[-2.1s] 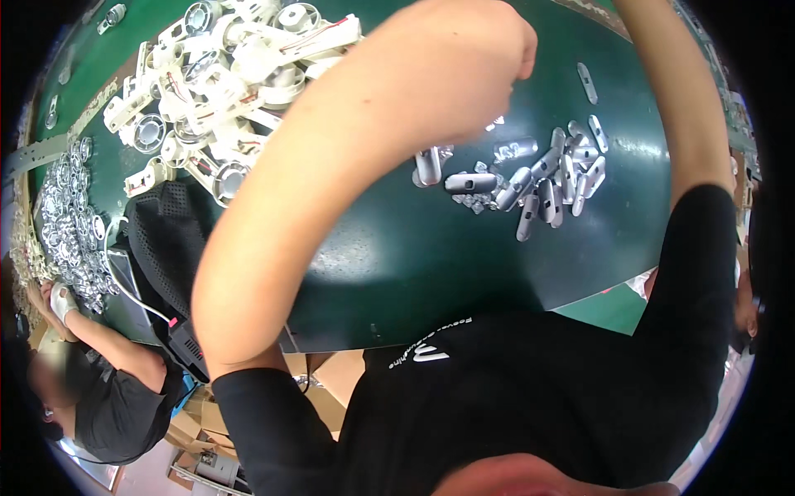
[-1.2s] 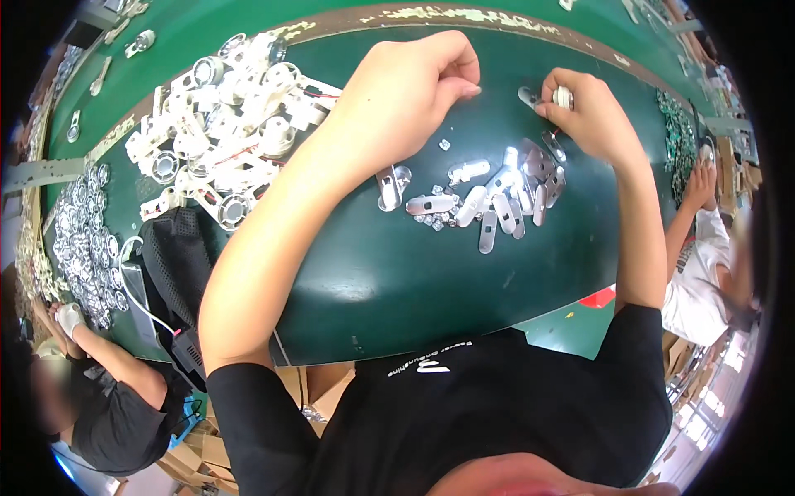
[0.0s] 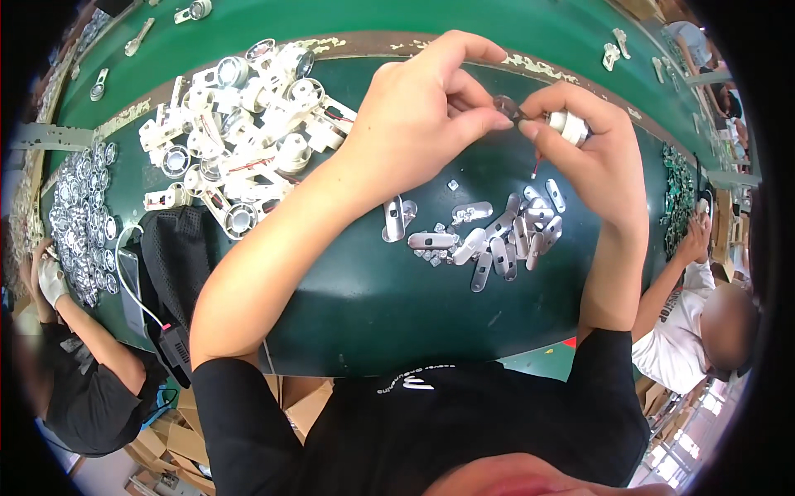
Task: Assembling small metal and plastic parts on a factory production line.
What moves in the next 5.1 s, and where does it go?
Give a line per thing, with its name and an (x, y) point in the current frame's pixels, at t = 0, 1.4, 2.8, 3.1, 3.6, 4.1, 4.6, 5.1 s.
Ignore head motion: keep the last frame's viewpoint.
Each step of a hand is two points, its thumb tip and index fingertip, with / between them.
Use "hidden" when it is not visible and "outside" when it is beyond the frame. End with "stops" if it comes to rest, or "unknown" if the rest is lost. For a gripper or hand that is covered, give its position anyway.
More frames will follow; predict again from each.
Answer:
white plastic fan housing: (568, 126) (587, 109) (528, 119) (528, 117) (515, 118) (516, 118) (492, 77) (472, 81)
white plastic fan housing: hidden (577, 162) (566, 159) (571, 166) (563, 165) (560, 156) (538, 107) (524, 107)
silver oval cover plate: (507, 108) (471, 92) (450, 119) (451, 120) (454, 106) (455, 114) (468, 97) hidden
left hand: (497, 119)/(496, 60) (474, 103)/(477, 86) (458, 114)/(465, 106) (460, 117)/(464, 109) (458, 106)/(470, 105) (458, 105)/(469, 106) (453, 58)/(483, 91) (483, 105)/(490, 104)
right hand: (532, 126)/(530, 115) (616, 65)/(593, 72) (527, 93)/(506, 75) (534, 96)/(507, 68) (524, 102)/(496, 70) (530, 92)/(499, 66) (499, 42)/(478, 33) (471, 59)/(452, 41)

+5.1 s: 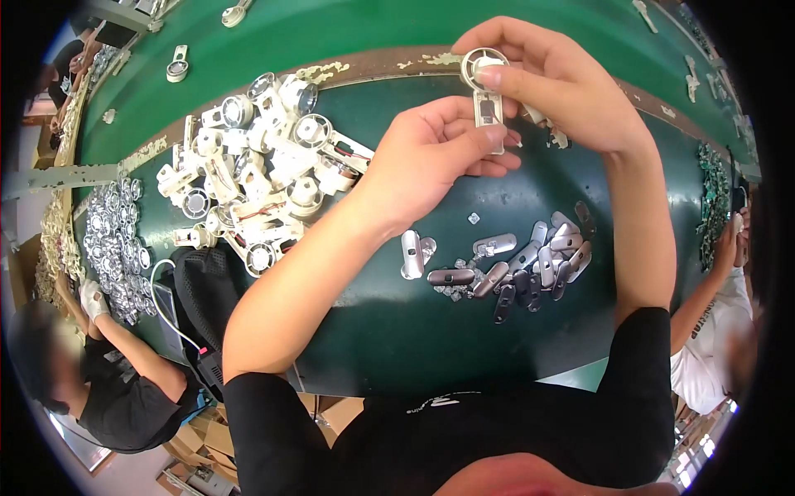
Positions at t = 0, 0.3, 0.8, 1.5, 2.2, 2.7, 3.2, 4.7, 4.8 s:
white plastic fan housing: (487, 99) (488, 103) (497, 105) (472, 105) outside hidden hidden hidden hidden
white plastic fan housing: (547, 126) (549, 130) (543, 125) (531, 117) hidden hidden (621, 187) (577, 220) (567, 199)
white plastic fan housing: hidden hidden hidden hidden hidden hidden hidden (529, 128) (528, 104)
silver oval cover plate: (494, 246) (494, 246) (494, 246) (494, 246) (494, 246) (494, 246) (494, 246) (518, 168) (515, 145)
left hand: (500, 127)/(511, 121) (503, 128)/(511, 121) (511, 135)/(516, 125) (464, 114)/(458, 101) (487, 116)/(471, 86) (483, 110)/(474, 102) (483, 193)/(477, 180) (507, 158)/(501, 129) (506, 131)/(498, 98)
right hand: (482, 75)/(460, 54) (484, 76)/(465, 59) (508, 101)/(479, 68) (487, 120)/(463, 81) outside unknown

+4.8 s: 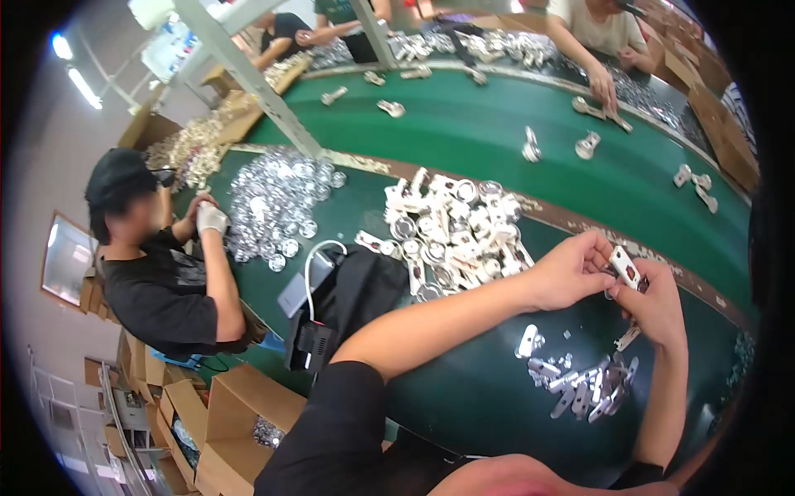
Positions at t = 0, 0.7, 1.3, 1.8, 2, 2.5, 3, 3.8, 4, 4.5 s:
white plastic fan housing: (629, 335) (632, 266) (623, 269) (626, 242) (622, 239) (633, 260) (663, 297) (657, 289) (652, 288) hidden
white plastic fan housing: (626, 269) (639, 195) (642, 195) (666, 187) (668, 185) (690, 212) (662, 226) (622, 284) (616, 290) (608, 284)
silver oval cover plate: (611, 291) (613, 207) (609, 207) (617, 172) (617, 161) (648, 213) (601, 286) (599, 286) (600, 289) hidden
left hand: (609, 282)/(612, 261) (605, 213)/(600, 191) (617, 209)/(606, 196) (628, 177)/(626, 169) (626, 168)/(624, 159) (647, 217)/(641, 200) (609, 281)/(608, 284) (604, 264)/(612, 281) (606, 264)/(614, 285) (606, 271)/(614, 286)
right hand: (611, 288)/(618, 289) (622, 212)/(620, 209) (623, 204)/(626, 217) (639, 181)/(633, 187) (640, 178)/(634, 181) (661, 212)/(660, 218) (662, 255)/(657, 228) (643, 292)/(628, 255) (639, 290)/(622, 260) (632, 285)/(619, 258)

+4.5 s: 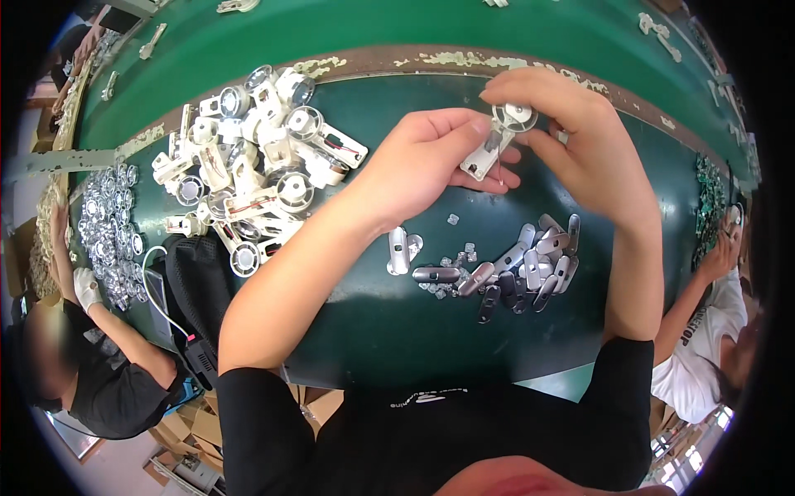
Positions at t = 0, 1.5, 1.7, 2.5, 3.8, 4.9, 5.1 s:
white plastic fan housing: (497, 139) (478, 114) (501, 95) (506, 103) (486, 131) (522, 128) (536, 126)
left hand: (486, 121)/(508, 135) (492, 131)/(483, 115) (483, 128)/(481, 101) (483, 134)/(479, 104) (453, 139)/(457, 126) (491, 141)/(484, 127) (504, 130)/(500, 114)
right hand: (539, 132)/(502, 98) (527, 114)/(498, 88) (546, 100)/(542, 84) (550, 112)/(531, 75) (607, 9)/(647, 26) outside outside

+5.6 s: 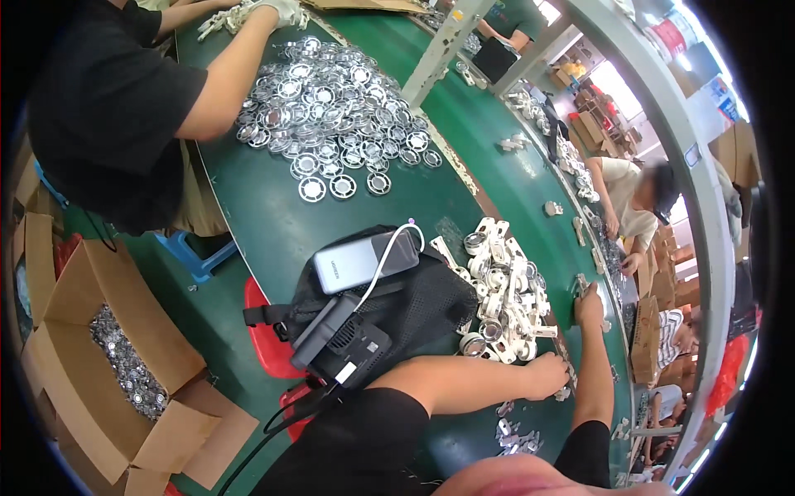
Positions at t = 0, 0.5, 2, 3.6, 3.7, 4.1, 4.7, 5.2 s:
white plastic fan housing: (563, 392) (566, 393) hidden (570, 371) (572, 368) (575, 372) (561, 381) (565, 377)
small square silver button: hidden hidden hidden (550, 399) (562, 397) (580, 391) (561, 394) hidden
bunch of white fan housings with chrome rings: (580, 286) (581, 296) (547, 315) (556, 320) stops
left hand: (545, 388)/(554, 378) (553, 388)/(554, 382) (550, 389)/(552, 386) (561, 375)/(559, 368) (562, 374)/(560, 367) (566, 379)/(564, 374) (549, 389)/(550, 385) (548, 386)/(550, 383)
right hand: (578, 298)/(594, 283) (579, 313)/(592, 300) (545, 317)/(563, 294) (549, 404)/(551, 401) (561, 401)/(561, 398) (578, 397)/(581, 386) (559, 399)/(560, 390) (558, 398)/(559, 392)

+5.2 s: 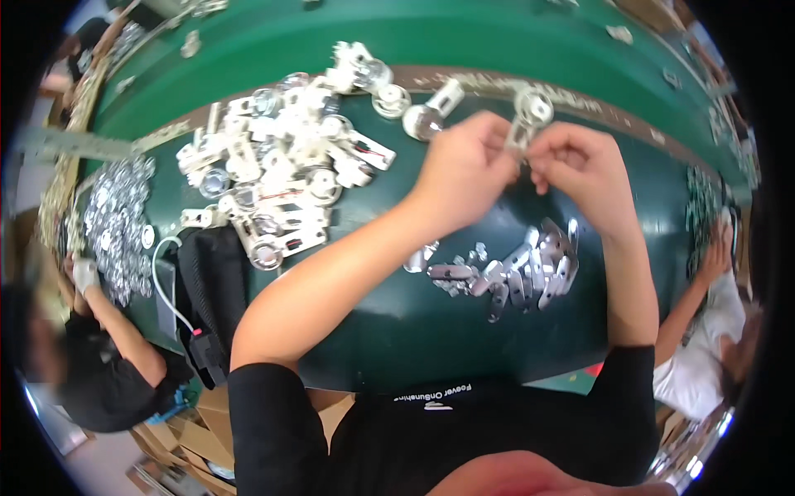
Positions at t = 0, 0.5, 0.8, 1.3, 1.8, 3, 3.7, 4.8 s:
white plastic fan housing: (525, 122) (535, 122) (534, 119) (525, 111) (524, 133) (534, 109) (533, 105) (510, 139)
left hand: (514, 153)/(518, 144) (524, 149)/(522, 144) (526, 148)/(524, 143) (517, 142)/(517, 132) (522, 159)/(519, 149) (535, 137)/(529, 138) (535, 133)/(530, 135) (504, 152)/(511, 141)
right hand: (540, 162)/(533, 152) (542, 139)/(540, 130) (539, 128)/(541, 124) (544, 123)/(547, 120) (544, 148)/(540, 134) (550, 125)/(548, 119) (550, 126)/(546, 122) (525, 150)/(529, 123)

